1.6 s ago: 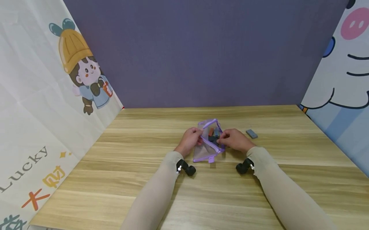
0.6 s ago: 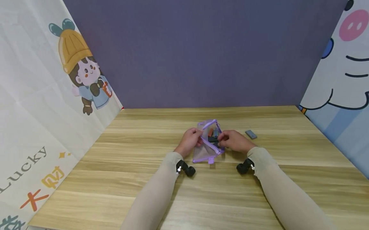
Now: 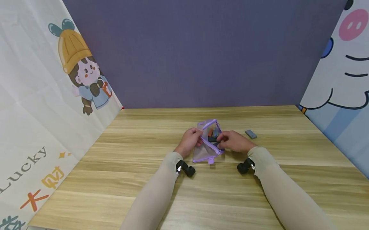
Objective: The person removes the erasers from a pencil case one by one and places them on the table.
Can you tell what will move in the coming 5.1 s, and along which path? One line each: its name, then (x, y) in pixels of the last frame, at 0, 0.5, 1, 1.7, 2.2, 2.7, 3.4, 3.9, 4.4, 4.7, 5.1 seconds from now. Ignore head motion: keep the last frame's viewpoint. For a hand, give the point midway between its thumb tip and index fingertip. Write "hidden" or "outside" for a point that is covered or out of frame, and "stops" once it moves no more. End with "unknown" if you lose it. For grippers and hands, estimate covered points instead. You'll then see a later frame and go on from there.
black eraser: (217, 144) (217, 144) (217, 144) (216, 143) (216, 142) (217, 142) (218, 141) (220, 140) (223, 138) stops
right hand: (220, 145) (220, 146) (220, 146) (221, 143) (221, 142) (222, 141) (224, 141) (225, 139) (228, 136) stops

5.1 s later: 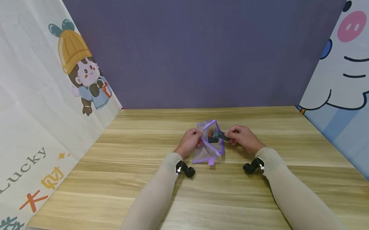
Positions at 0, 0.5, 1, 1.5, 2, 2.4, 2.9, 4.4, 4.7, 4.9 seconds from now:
black eraser: (224, 137) (223, 135) (224, 136) (226, 136) (227, 134) (229, 133) (230, 133) (248, 130) (250, 131) (253, 134)
right hand: (229, 135) (229, 135) (227, 133) (229, 132) (230, 131) (232, 131) (233, 130) (251, 125) (254, 127) (257, 129)

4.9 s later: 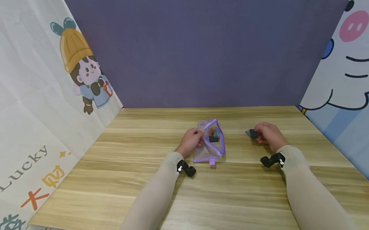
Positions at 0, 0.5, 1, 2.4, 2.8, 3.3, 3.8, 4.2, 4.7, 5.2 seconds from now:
black eraser: (254, 134) (255, 137) (257, 141) stops
right hand: (258, 129) (259, 132) (262, 135) (263, 138) (262, 137) (262, 137) (261, 133) (260, 131) (258, 129) (251, 127)

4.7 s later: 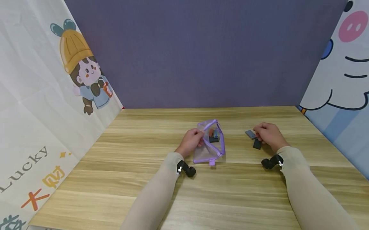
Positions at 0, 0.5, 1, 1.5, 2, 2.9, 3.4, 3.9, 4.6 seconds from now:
right hand: (257, 130) (250, 128) (233, 130) (229, 130) (223, 130) (219, 134) (220, 135) (219, 138) (218, 140)

